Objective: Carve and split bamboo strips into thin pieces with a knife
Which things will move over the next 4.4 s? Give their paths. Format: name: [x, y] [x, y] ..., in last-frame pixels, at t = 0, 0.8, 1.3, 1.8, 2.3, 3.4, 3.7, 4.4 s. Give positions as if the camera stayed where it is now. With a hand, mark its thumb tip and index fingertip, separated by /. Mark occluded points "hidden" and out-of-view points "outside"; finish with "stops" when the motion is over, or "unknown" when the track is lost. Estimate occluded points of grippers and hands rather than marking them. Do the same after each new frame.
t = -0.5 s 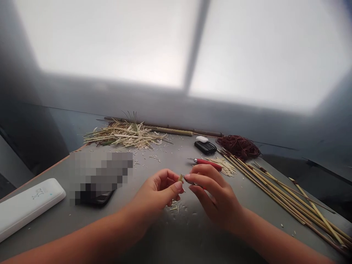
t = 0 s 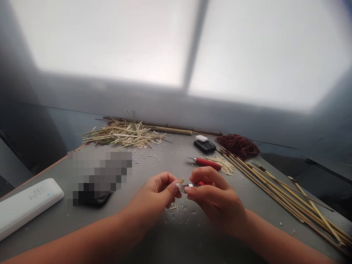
red-handled utility knife: [198, 186] [196, 187] [201, 174] [199, 181] [196, 175] [198, 181] stops
left hand: [185, 183]/[177, 191] [191, 184]/[175, 192] [187, 179]/[177, 191] [185, 178]/[178, 183] [183, 178]/[177, 181] [185, 181]/[180, 181] [187, 183]/[179, 184] [191, 186]/[178, 191]
right hand: [195, 191]/[186, 196] [195, 190]/[182, 196] [194, 179]/[185, 181] [194, 188]/[184, 189] [196, 182]/[188, 179] [194, 188]/[186, 189] [196, 191]/[186, 193] [196, 189]/[184, 193]

